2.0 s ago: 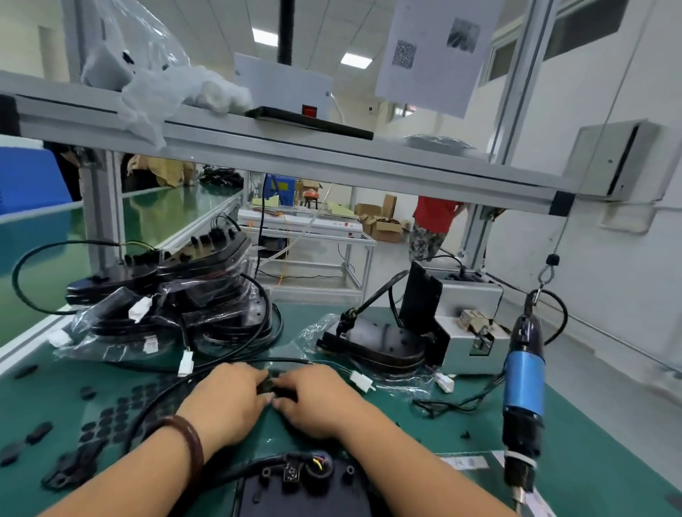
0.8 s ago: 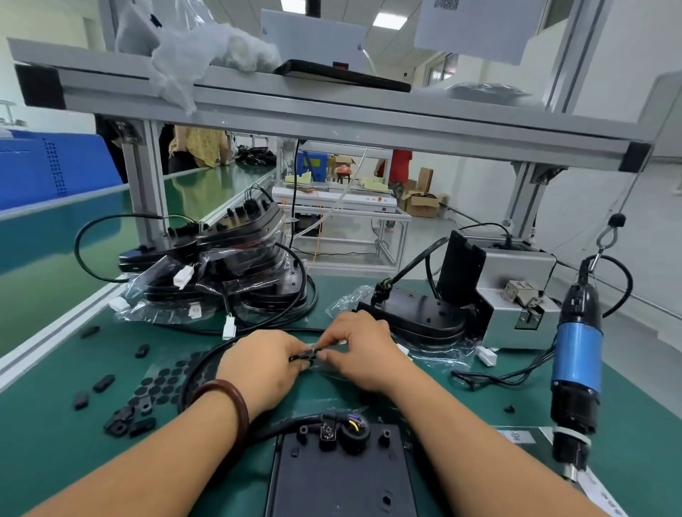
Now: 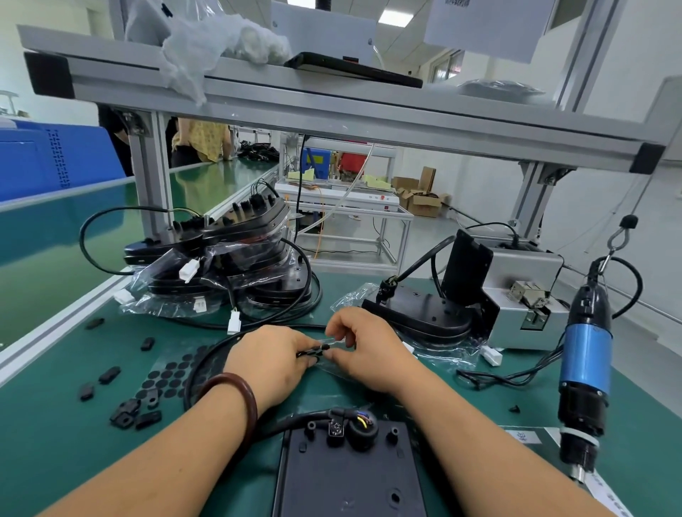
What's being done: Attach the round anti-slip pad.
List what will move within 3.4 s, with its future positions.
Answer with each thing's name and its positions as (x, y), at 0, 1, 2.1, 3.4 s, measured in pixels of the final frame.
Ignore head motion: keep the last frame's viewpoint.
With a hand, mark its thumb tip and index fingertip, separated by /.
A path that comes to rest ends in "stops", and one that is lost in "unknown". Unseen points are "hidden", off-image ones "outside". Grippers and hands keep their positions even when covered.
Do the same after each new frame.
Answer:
small round black anti-slip pad: (326, 346) (323, 351) (360, 335) (395, 482)
left hand: (316, 350)/(324, 336) (324, 353)/(323, 332) (365, 433)/(388, 411) (344, 476)/(354, 477)
right hand: (325, 349)/(326, 337) (328, 346)/(326, 346) (354, 327)/(359, 334) (398, 476)/(399, 471)

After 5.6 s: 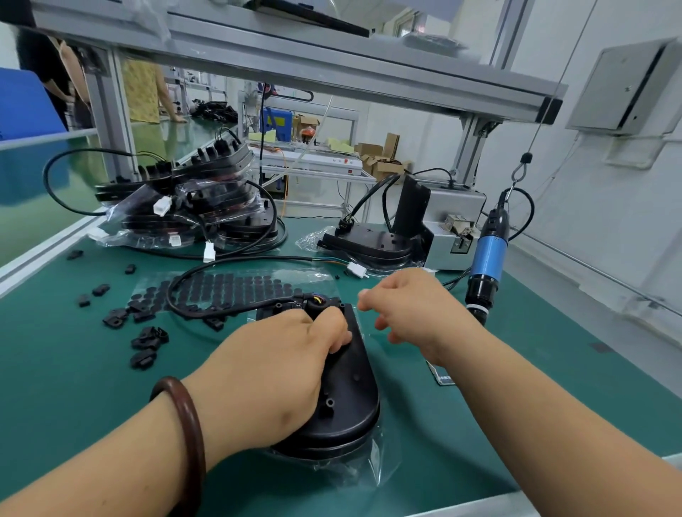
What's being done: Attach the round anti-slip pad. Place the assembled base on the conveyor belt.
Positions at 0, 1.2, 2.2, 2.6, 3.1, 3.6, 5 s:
black oval base with cable: (330, 378) (330, 378) (330, 378) (330, 378) (318, 372) (308, 328) outside
left hand: (329, 336)/(331, 339) (330, 340)/(326, 342) (346, 233)/(343, 231) (228, 178)/(236, 195) (245, 334)/(286, 361) (249, 314)/(279, 307) outside
right hand: (365, 298)/(374, 310) (313, 243)/(323, 255) (382, 237)/(400, 225) (337, 293)/(337, 255) (358, 320)/(347, 302) (351, 294)/(341, 270) outside

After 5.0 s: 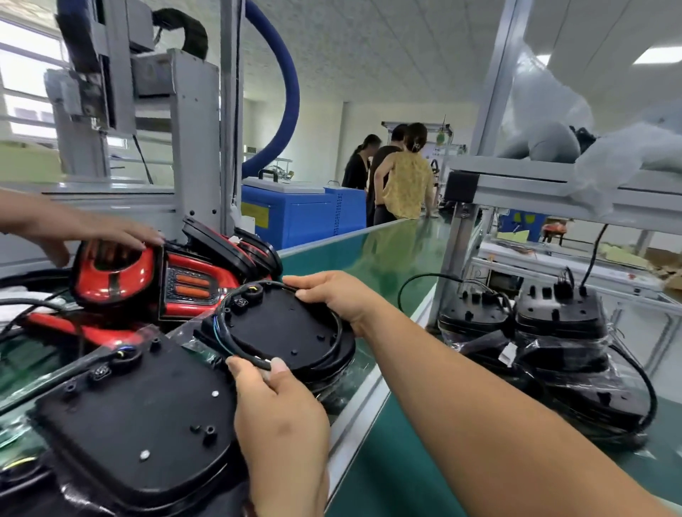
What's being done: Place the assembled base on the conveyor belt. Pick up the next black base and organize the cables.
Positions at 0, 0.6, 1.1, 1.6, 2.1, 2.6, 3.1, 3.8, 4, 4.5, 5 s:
black oval base with cable: (282, 330) (254, 346) (300, 365) (300, 365) (300, 365) (300, 365) (300, 365) (300, 365) (300, 365) hidden hidden
black oval base with cable: (559, 309) (559, 309) (559, 309) (557, 319) (653, 314) outside outside outside outside stops
left hand: (273, 354)/(235, 339) (369, 391)/(307, 340) (490, 302)/(455, 269) (531, 315)/(526, 320) (600, 299)/(583, 287) outside outside outside outside outside outside
right hand: (298, 298)/(281, 282) (274, 296)/(276, 304) (473, 281)/(467, 281) (595, 299)/(600, 328) outside outside outside outside outside outside outside

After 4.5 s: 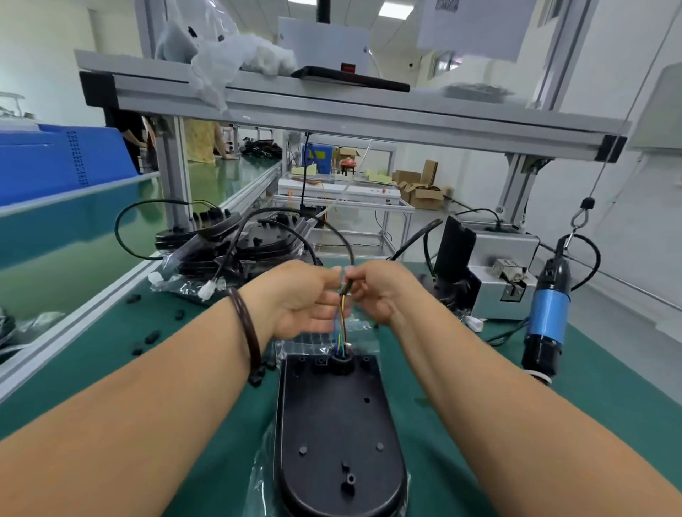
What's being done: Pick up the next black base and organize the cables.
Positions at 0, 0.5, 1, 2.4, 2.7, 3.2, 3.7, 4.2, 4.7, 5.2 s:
left hand: (342, 274)/(353, 290) (343, 270)/(360, 270) (256, 94)/(269, 95) (354, 187)/(342, 195) (381, 174)/(369, 180) (297, 257)/(312, 279) (355, 291)/(372, 309) (423, 227)/(441, 199) (390, 219)/(351, 218) (334, 345)/(345, 337)
right hand: (343, 281)/(343, 277) (373, 160)/(355, 167) (325, 143)/(311, 153) (407, 171)/(422, 210) (416, 190)/(411, 229) (469, 243)/(454, 254) (496, 259)/(477, 267) (449, 237)/(425, 247) (466, 244)/(478, 235) (359, 331)/(357, 334)

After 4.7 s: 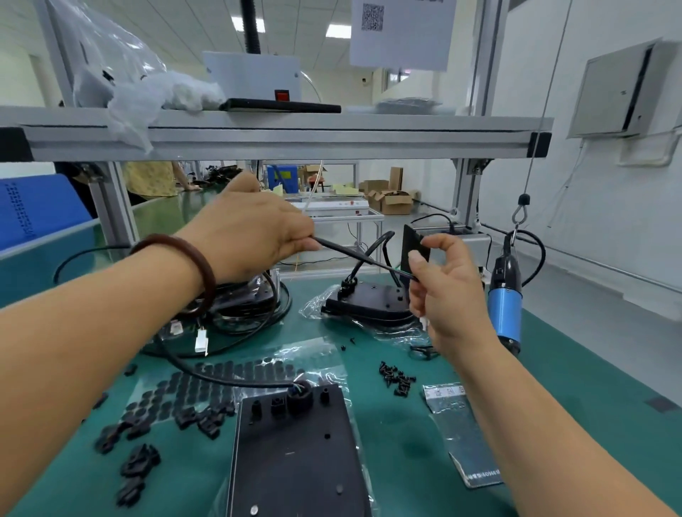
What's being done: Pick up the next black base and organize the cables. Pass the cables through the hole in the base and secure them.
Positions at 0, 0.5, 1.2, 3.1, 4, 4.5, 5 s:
left hand: (325, 243)/(289, 246) (287, 381)/(300, 370) (280, 396)/(297, 379) unknown
right hand: (410, 256)/(419, 246) (316, 360)/(313, 364) (342, 340)/(341, 333) unknown

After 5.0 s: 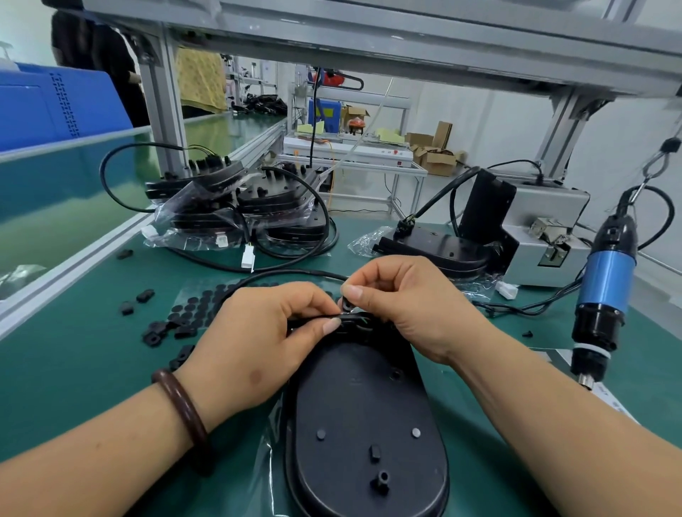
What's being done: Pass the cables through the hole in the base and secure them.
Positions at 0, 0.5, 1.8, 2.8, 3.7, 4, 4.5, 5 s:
small black cable clamp: (347, 305) (347, 315) stops
left hand: (336, 322)/(342, 317) (336, 323)/(339, 317) (335, 312)/(350, 306) (335, 307)/(341, 312) (345, 340)/(350, 319) (347, 334)/(355, 318) stops
right hand: (341, 294)/(342, 296) (339, 298)/(341, 303) (343, 336)/(342, 319) (345, 303)/(350, 309) (339, 312)/(345, 297) (440, 266)/(437, 273) (408, 274)/(404, 272) (343, 284)/(348, 291)

